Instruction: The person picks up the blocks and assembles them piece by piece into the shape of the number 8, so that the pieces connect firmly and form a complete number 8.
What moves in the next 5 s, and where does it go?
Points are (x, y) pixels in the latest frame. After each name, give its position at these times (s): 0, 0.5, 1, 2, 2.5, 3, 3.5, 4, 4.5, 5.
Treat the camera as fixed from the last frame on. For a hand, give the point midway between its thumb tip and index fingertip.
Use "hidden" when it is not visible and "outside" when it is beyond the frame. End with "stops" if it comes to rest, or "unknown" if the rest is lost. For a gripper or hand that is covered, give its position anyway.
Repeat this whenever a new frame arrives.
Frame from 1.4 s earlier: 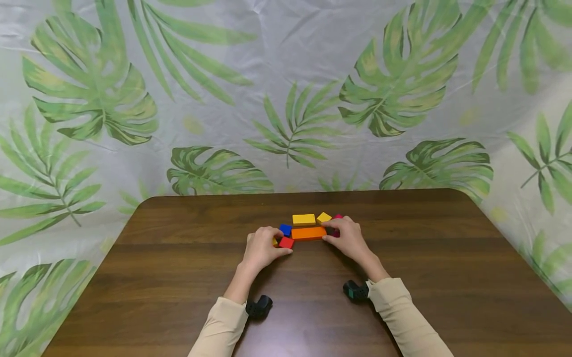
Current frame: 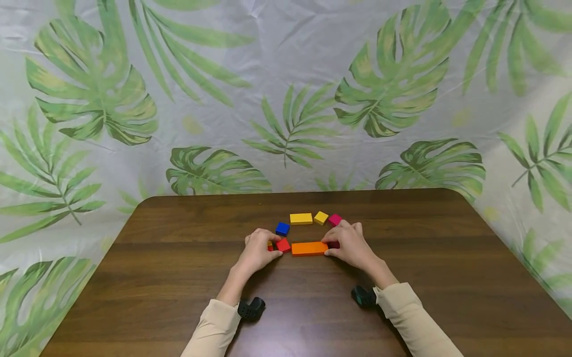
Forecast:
long orange block: (309, 248) (311, 260) (311, 273) (308, 290) stops
small red square block: (283, 245) (284, 251) (286, 259) (286, 274) stops
left hand: (287, 246) (287, 252) (289, 260) (289, 275) (288, 275) (288, 275) (288, 276) (275, 261) (269, 256) (273, 254)
right hand: (325, 246) (328, 258) (328, 274) (327, 290) stops

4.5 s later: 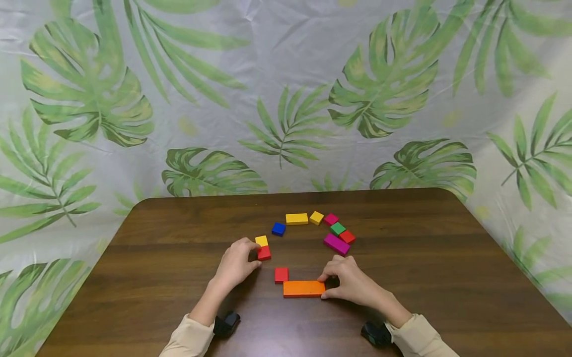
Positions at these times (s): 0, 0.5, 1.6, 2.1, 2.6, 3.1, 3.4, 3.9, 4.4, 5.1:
small red square block: (264, 253) (268, 253) (279, 256) (281, 257) stops
left hand: (266, 256) (269, 254) (280, 253) stops

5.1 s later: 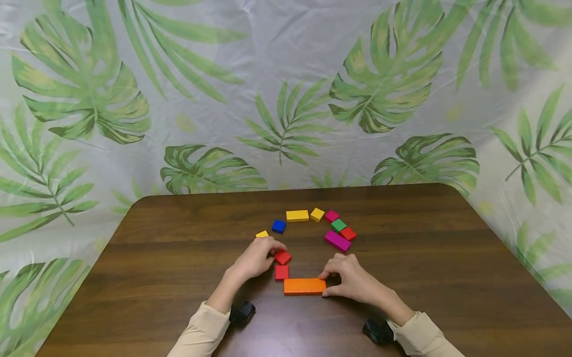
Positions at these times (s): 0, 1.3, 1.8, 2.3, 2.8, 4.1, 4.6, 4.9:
left hand: (283, 252) (283, 253) (283, 252) (282, 250) (282, 251) (289, 277) unknown
right hand: (323, 287) (323, 287) (323, 286) (323, 286) (323, 287) (323, 286) (323, 283) (331, 270)

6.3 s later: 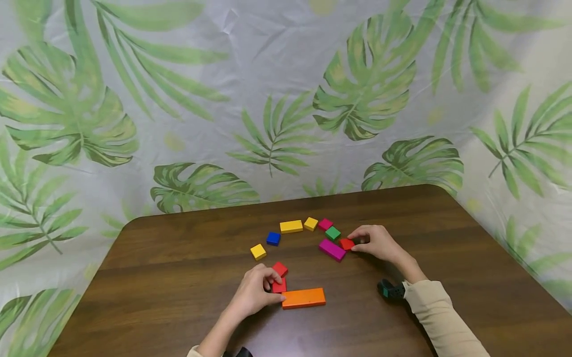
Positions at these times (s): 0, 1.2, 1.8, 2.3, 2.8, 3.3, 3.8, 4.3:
small red square block: (347, 243) (353, 269) (326, 273) (319, 277) stops
right hand: (353, 242) (360, 267) (334, 271) (325, 276) (325, 278) (326, 278) (327, 278) (328, 272)

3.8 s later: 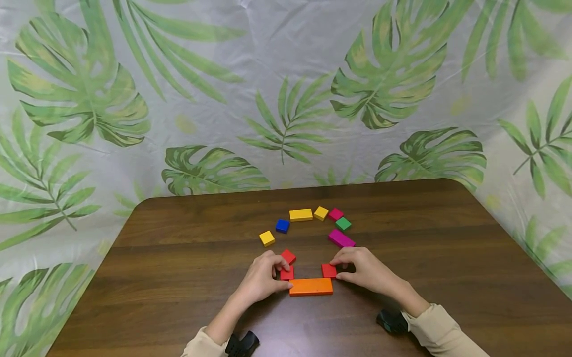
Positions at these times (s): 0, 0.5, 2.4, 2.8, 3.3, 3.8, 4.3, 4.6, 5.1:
small green square block: (343, 224) (343, 224) (351, 228) (359, 235) (368, 249) (360, 265) (344, 260) (337, 257) (327, 254)
right hand: (336, 270) (338, 264) (355, 227) (364, 232) (373, 247) (364, 262) (349, 259) (341, 256) (332, 250)

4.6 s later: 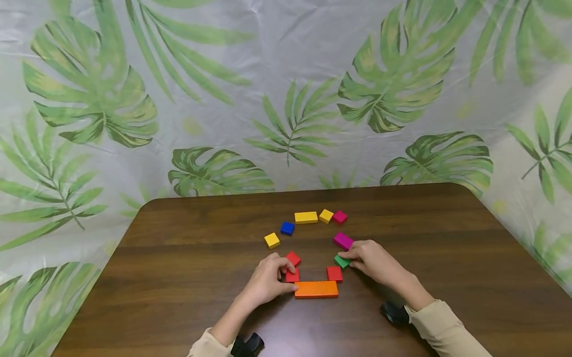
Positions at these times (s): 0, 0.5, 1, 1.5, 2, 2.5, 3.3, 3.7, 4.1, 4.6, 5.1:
small green square block: (342, 260) (332, 257) stops
long magenta block: (345, 241) (345, 241) (345, 241) (345, 241) (345, 241) (345, 241) (347, 243) (344, 243) (335, 240) (323, 238) (320, 240)
right hand: (346, 258) (338, 253) (336, 255) (337, 255) (336, 255) (335, 256) (354, 243) (353, 242) (344, 238) (333, 237) (329, 238)

